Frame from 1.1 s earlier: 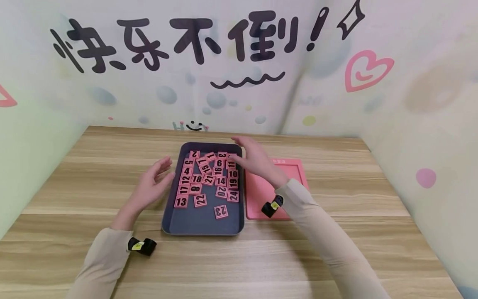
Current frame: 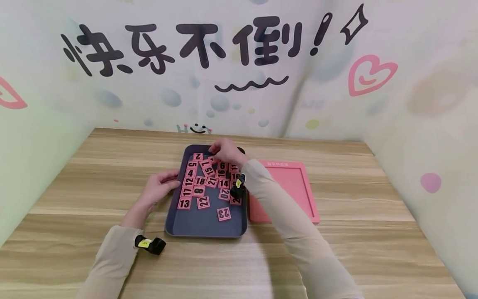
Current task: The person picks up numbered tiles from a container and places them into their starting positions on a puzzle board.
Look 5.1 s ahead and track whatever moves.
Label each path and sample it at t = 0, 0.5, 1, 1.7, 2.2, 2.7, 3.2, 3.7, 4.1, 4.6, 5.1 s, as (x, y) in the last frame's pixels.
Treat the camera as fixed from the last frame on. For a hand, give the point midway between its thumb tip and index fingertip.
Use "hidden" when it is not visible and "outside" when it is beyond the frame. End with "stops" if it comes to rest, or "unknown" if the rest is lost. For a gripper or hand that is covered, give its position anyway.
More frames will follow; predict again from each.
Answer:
pink number 1 tile: (213, 159) (212, 160) (212, 161) (231, 156) (254, 162) (262, 173) (259, 174) (258, 171) stops
right hand: (211, 155) (210, 159) (211, 161) (229, 158) (252, 163) (260, 173) (260, 176) (261, 176) (260, 177) (252, 161) (219, 151)

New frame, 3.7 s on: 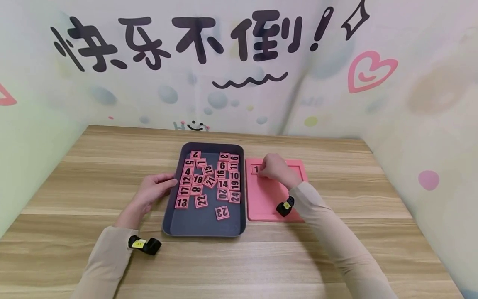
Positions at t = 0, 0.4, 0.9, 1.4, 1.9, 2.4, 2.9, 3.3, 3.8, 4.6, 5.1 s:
pink number 2 tile: (195, 154) (195, 154) (195, 154) (195, 154) (195, 154) (193, 156) (192, 157) (193, 158) (199, 152) (234, 151) (258, 159)
right hand: (260, 175) (259, 175) (251, 160) (217, 149) (196, 150) (193, 154) (193, 156) (193, 158) (199, 154) (234, 152) (259, 160)

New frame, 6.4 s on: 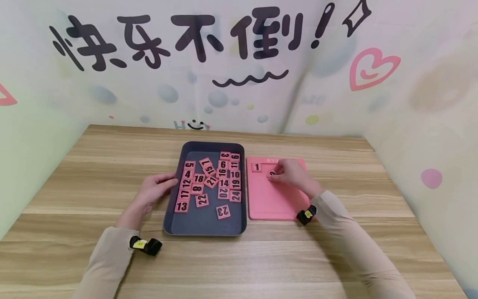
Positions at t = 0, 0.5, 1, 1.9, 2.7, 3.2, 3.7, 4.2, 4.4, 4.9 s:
pink number 3 tile: (225, 155) (225, 155) (225, 155) (225, 155) (224, 156) (215, 157) (213, 156) stops
right hand: (271, 177) (276, 180) (270, 175) (246, 151) (221, 151) (213, 152) stops

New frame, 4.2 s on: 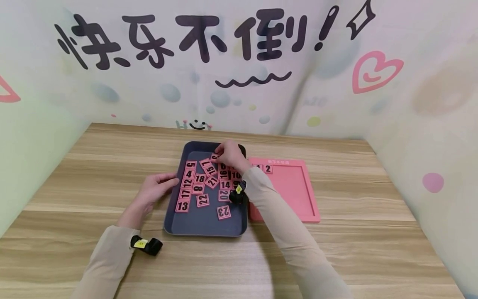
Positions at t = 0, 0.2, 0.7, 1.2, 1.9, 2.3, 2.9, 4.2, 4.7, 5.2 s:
pink number 3 tile: (215, 157) (215, 157) (216, 153) (229, 152) (272, 168) (278, 178) (279, 178) (278, 168) stops
right hand: (213, 156) (213, 157) (214, 155) (227, 152) (271, 169) (276, 179) (279, 179) (279, 166) (245, 152) (207, 158)

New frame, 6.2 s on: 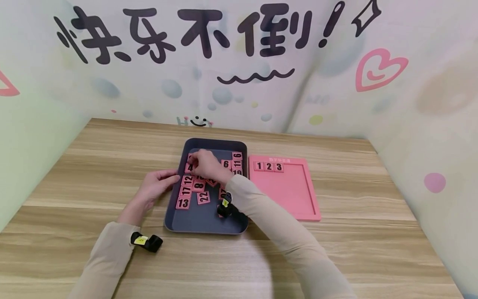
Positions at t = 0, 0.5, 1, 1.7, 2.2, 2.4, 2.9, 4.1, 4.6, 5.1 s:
pink number 4 tile: (190, 167) (190, 167) (209, 159) (272, 158) (289, 164) stops
right hand: (188, 168) (190, 168) (209, 160) (269, 160) (289, 165) (292, 167) (290, 170) (253, 148) (214, 149) (197, 153)

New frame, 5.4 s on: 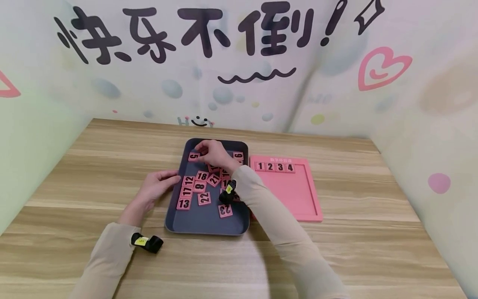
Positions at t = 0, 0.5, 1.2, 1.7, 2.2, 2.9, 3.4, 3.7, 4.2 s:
pink number 5 tile: (194, 156) (195, 156) (213, 152) (255, 156) (283, 171) (290, 183) (290, 183) (291, 182) (299, 180)
right hand: (194, 155) (194, 157) (212, 153) (254, 155) (283, 172) (290, 184) (289, 184) (291, 185) (299, 183)

